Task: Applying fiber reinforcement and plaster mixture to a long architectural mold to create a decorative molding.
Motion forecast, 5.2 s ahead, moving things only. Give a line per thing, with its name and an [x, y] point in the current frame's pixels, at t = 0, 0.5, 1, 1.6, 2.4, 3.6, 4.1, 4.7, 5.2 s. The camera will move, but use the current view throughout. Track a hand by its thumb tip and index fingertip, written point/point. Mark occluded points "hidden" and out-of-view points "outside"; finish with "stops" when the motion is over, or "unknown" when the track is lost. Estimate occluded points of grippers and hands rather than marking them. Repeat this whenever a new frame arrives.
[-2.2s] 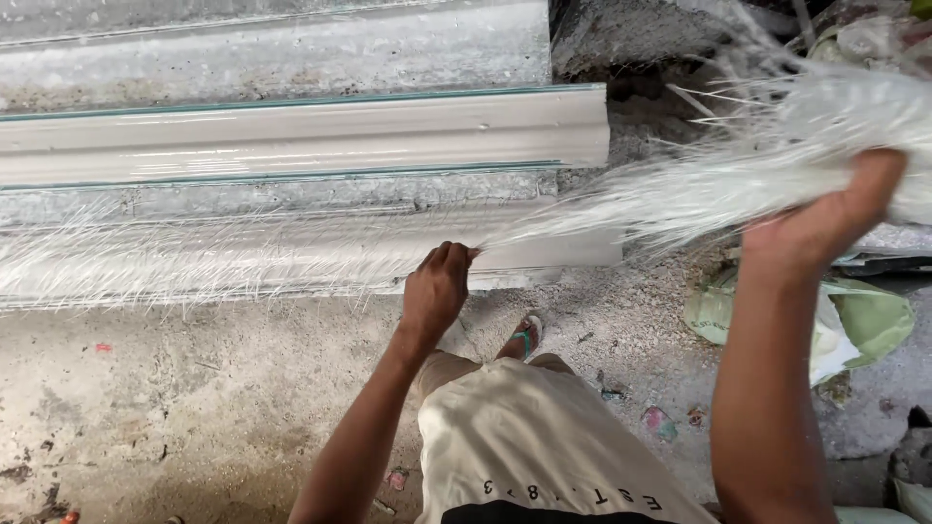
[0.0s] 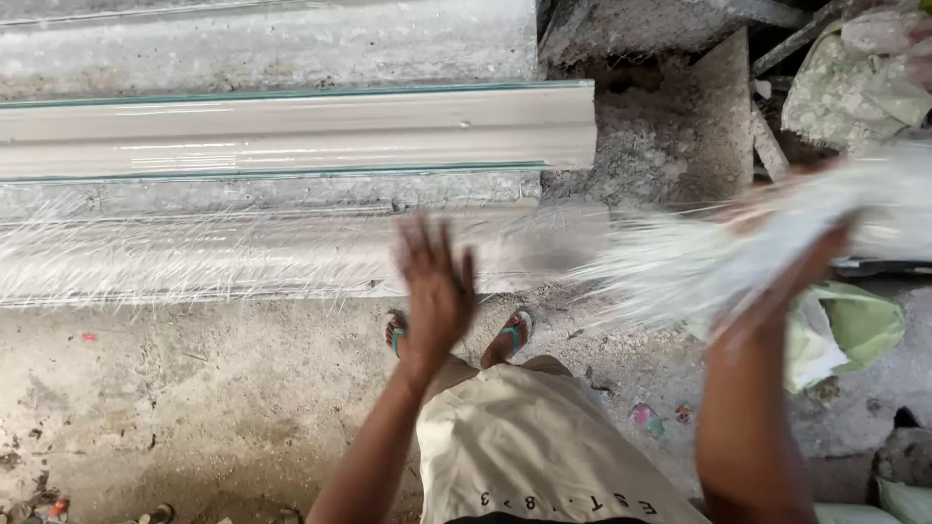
bundle of white fiberglass strands: hidden hidden hidden [908, 275] [929, 250] [632, 181] [389, 196] [62, 217] outside
left hand: [468, 258]/[442, 221] [510, 253]/[505, 255] [528, 235]/[511, 201] [543, 244]/[534, 242] [543, 249]/[536, 240] [507, 276]/[503, 273] [284, 230]/[278, 224] [97, 371]/[125, 384] outside

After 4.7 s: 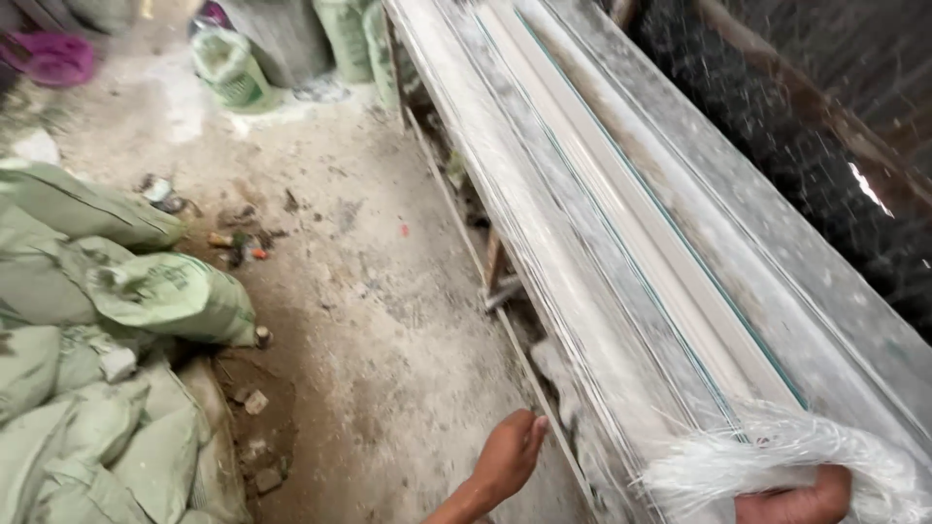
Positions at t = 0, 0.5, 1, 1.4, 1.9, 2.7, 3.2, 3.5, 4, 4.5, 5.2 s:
bundle of white fiberglass strands: [779, 456] [652, 243] [557, 125] [498, 81] [512, 101] [571, 9] [544, 14] [580, 32] [537, 10] [550, 30] [580, 52]
left hand: [543, 420]/[528, 435] [475, 273]/[476, 296] [403, 228]/[412, 246] [365, 87]/[376, 99] outside outside outside outside outside outside outside
right hand: [742, 442]/[783, 422] [672, 226]/[654, 228] [571, 109]/[558, 108] [512, 62]/[509, 62] [514, 101]/[516, 99] outside [552, 8]/[560, 8] [583, 18]/[598, 32] [550, 3]/[558, 1] [552, 28]/[556, 27] [578, 42]/[587, 58]

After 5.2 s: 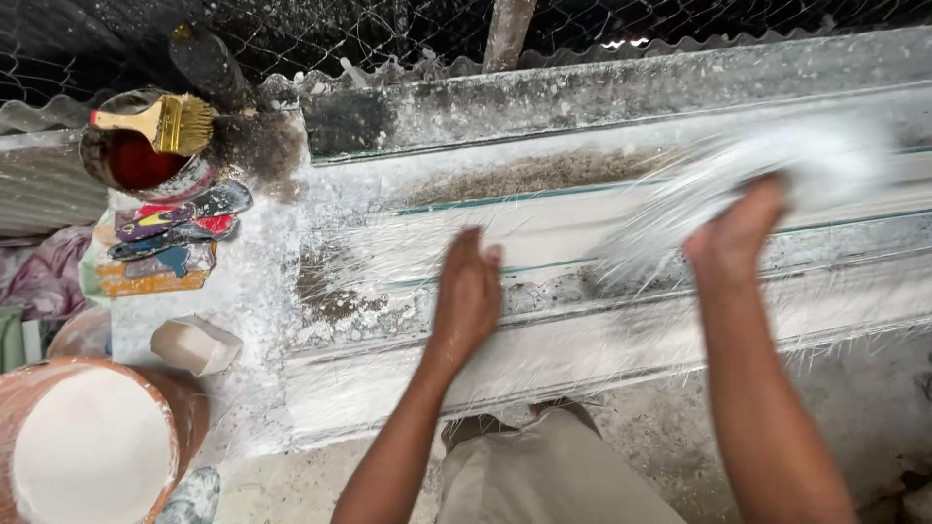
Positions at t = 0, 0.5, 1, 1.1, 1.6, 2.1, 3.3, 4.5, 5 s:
bundle of white fiberglass strands: [757, 172] [837, 67] [848, 61] [872, 54] [843, 102] [779, 173] [804, 129] [807, 197] [882, 189]
left hand: [493, 248]/[478, 233] [456, 253]/[436, 250] [564, 234]/[554, 243] [515, 246]/[503, 255] [624, 240]/[619, 242] [688, 252]/[674, 239] [631, 215]/[591, 209] [825, 296]/[806, 305] [825, 266]/[814, 272]
right hand: [780, 173]/[756, 163] outside/[895, 3] [930, 36]/[877, 25] outside [926, 75]/[877, 43] [803, 157]/[772, 137] [838, 102]/[803, 95] [810, 174]/[786, 181] [924, 154]/[895, 160]

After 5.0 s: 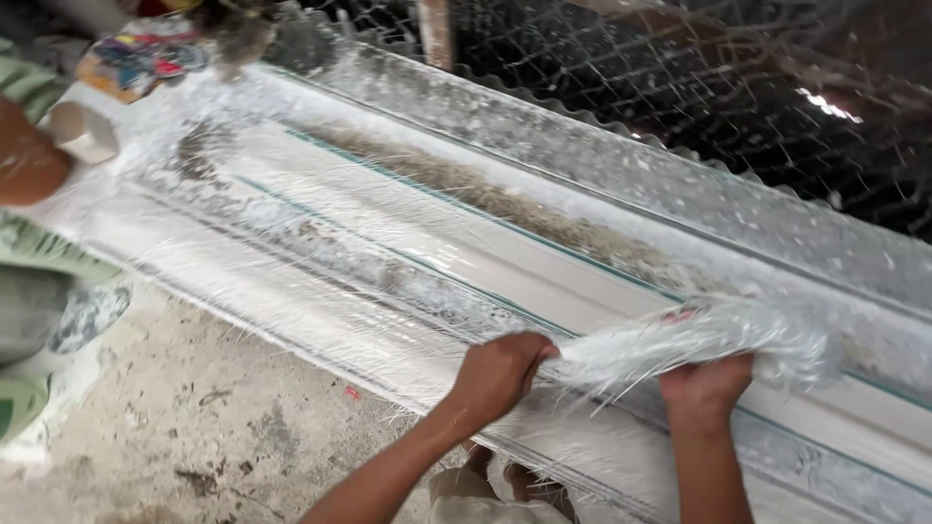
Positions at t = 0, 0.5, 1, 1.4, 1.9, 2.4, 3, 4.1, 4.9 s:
bundle of white fiberglass strands: [699, 338] [841, 356] [901, 302] [874, 333] [815, 313] [759, 322] [840, 351] outside outside
left hand: [550, 348]/[549, 355] [462, 266]/[444, 226] [491, 246]/[478, 253] [418, 230]/[405, 232] [559, 296]/[569, 306] [613, 327]/[618, 316] [651, 333]/[654, 314] [683, 356]/[679, 351] [758, 391]/[734, 351]
right hand: [754, 322]/[721, 312] outside/[902, 323] outside outside/[890, 311] [877, 305]/[859, 264] [812, 330]/[789, 286] [888, 372]/[840, 323] outside outside

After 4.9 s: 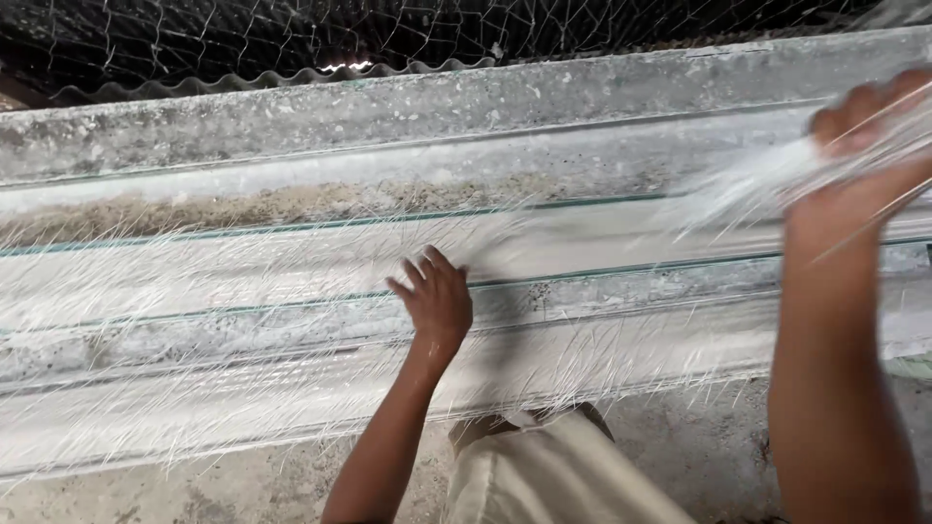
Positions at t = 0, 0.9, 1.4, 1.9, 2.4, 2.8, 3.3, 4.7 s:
bundle of white fiberglass strands: [830, 163] [850, 179] outside outside outside outside outside outside
left hand: [460, 269]/[429, 244] [726, 255]/[707, 246] [579, 251]/[547, 237] [613, 243]/[601, 243] [700, 243]/[696, 253] [778, 251]/[752, 228] [698, 234]/[682, 219] [916, 209]/[888, 223]
right hand: outside/[885, 115] outside outside unknown

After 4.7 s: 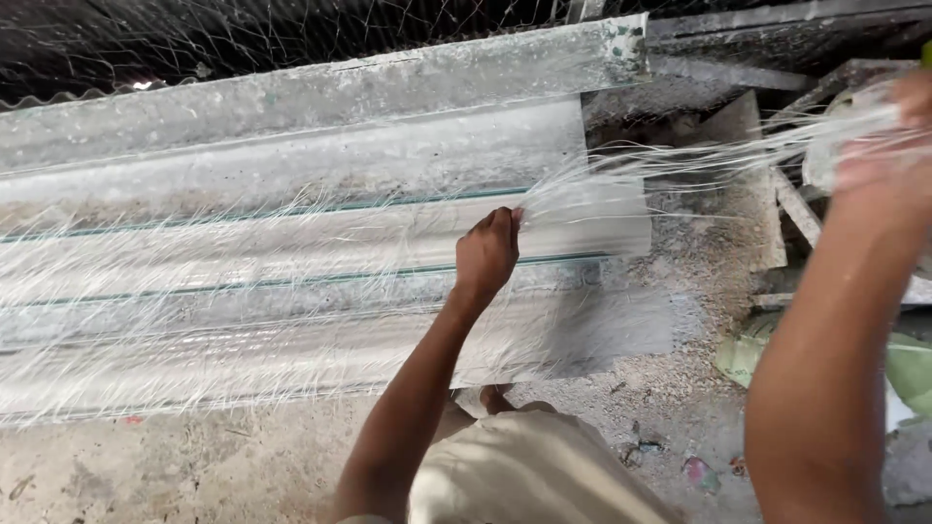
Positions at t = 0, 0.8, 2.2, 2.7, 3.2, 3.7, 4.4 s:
bundle of white fiberglass strands: [823, 134] [724, 180] outside [893, 221] [724, 186] hidden hidden
left hand: [515, 215]/[507, 230] [572, 223]/[576, 231] [607, 226]/[599, 200] [651, 203]/[653, 202] [641, 203]/[637, 152] [589, 208]/[580, 169] [313, 355]/[288, 341]
right hand: outside/[919, 129] [774, 133]/[756, 139] outside outside [881, 103]/[798, 144] unknown

